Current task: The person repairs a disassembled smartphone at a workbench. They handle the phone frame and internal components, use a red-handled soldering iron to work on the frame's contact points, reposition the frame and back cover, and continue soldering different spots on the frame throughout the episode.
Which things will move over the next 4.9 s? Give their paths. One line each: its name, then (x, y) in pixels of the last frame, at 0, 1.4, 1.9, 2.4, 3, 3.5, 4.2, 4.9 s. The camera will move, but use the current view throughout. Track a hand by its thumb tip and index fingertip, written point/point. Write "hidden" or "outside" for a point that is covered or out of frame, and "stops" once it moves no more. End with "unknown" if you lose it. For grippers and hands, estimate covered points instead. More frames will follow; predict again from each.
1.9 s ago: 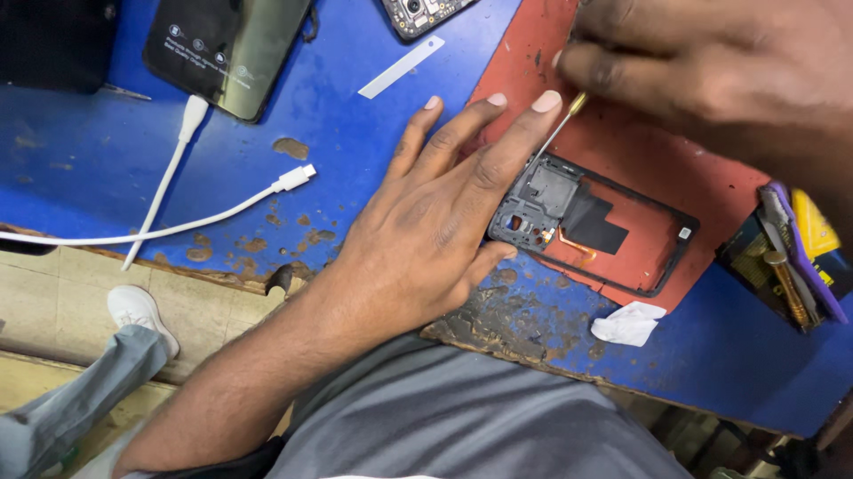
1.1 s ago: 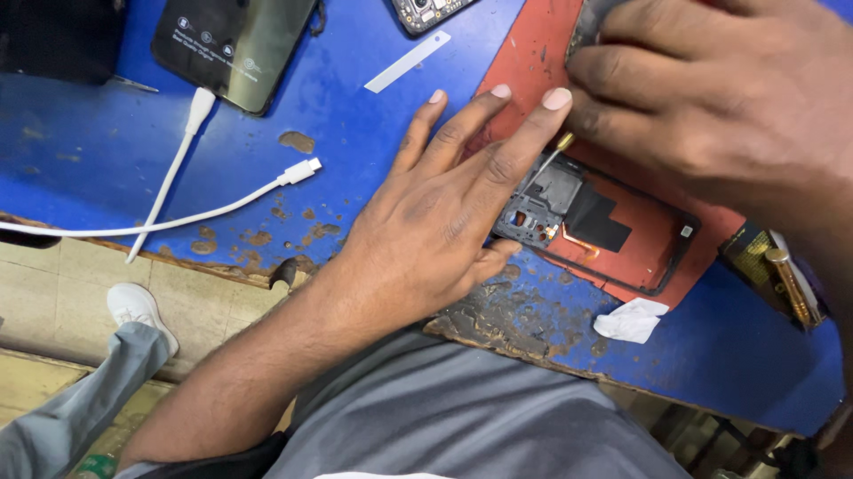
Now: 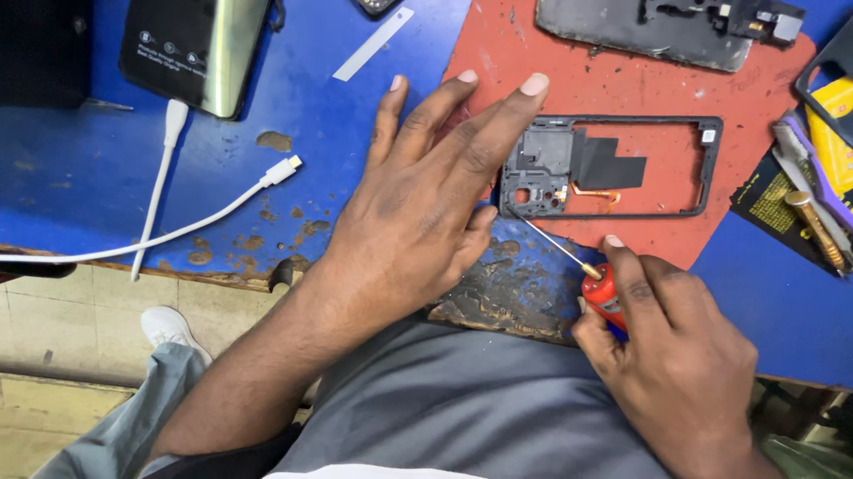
red-handled soldering iron: (604, 290) (624, 275) (622, 275) (613, 273) (603, 271) (627, 284) stops
left hand: (490, 218)/(528, 85) (504, 235)/(534, 101) (506, 233)/(532, 103) (504, 234)/(533, 98) (506, 234)/(532, 99) stops
right hand: (584, 308)/(613, 241) (603, 289)/(643, 226) (603, 290)/(638, 227) (596, 284)/(631, 223) (584, 283)/(616, 220) (609, 299)/(641, 233) stops

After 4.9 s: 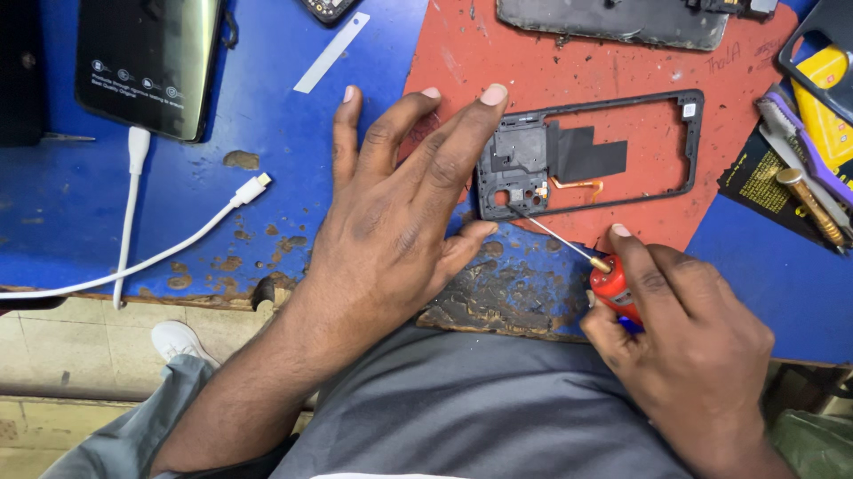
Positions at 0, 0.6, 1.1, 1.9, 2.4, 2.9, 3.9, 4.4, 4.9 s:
black phone mid-frame: (588, 156) (587, 156) (587, 156) (588, 156) (591, 155) (592, 156) (571, 161) stops
red-handled soldering iron: (612, 282) (606, 273) (595, 273) (612, 284) (606, 285) (642, 280) (764, 268) (785, 266) (776, 260)
left hand: (491, 236)/(490, 99) (491, 236)/(488, 100) (495, 236)/(490, 99) (491, 237)/(490, 101) (493, 237)/(493, 102) (491, 237)/(487, 104) (478, 213)/(487, 93) stops
right hand: (598, 294)/(621, 226) (591, 287)/(619, 223) (579, 288)/(606, 221) (599, 298)/(620, 233) (594, 306)/(616, 236) (625, 299)/(654, 227) (758, 285)/(774, 233) (788, 274)/(790, 229) (794, 266)/(786, 221)

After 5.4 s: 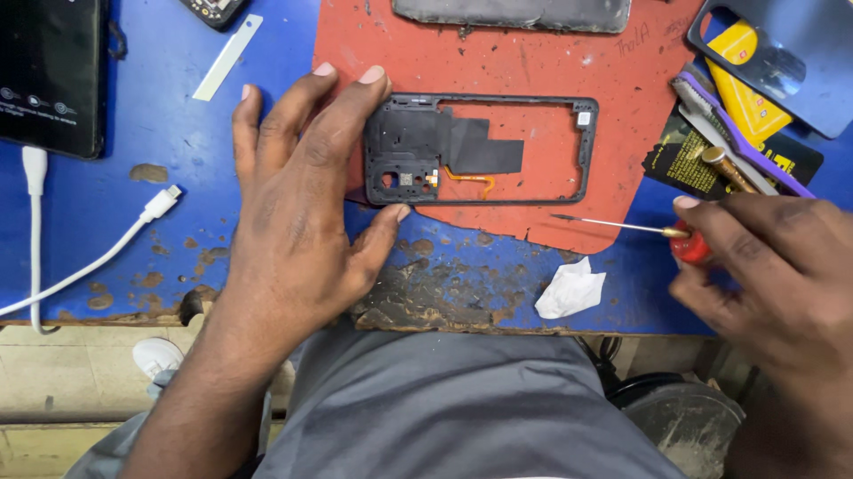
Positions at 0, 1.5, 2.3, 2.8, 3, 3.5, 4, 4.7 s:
black phone mid-frame: (478, 149) (495, 127) (491, 128) (490, 159) (482, 168) (482, 165) (481, 165) (478, 173)
red-handled soldering iron: (689, 243) (671, 240) (631, 245) (671, 247) (673, 243) (641, 229) (645, 216) (550, 371)
left hand: (397, 215)/(370, 90) (442, 227)/(415, 133) (438, 226)/(413, 135) (421, 243)/(398, 135) (414, 255)/(393, 141) (417, 245)/(401, 132) (415, 245)/(400, 132) (453, 332)/(456, 314)
right hand: (692, 249)/(688, 200) (644, 258)/(693, 201) (618, 258)/(651, 203) (639, 262)/(691, 201) (642, 256)/(699, 197) (619, 239)/(659, 180) (617, 228)/(661, 171) (549, 418)/(516, 342)

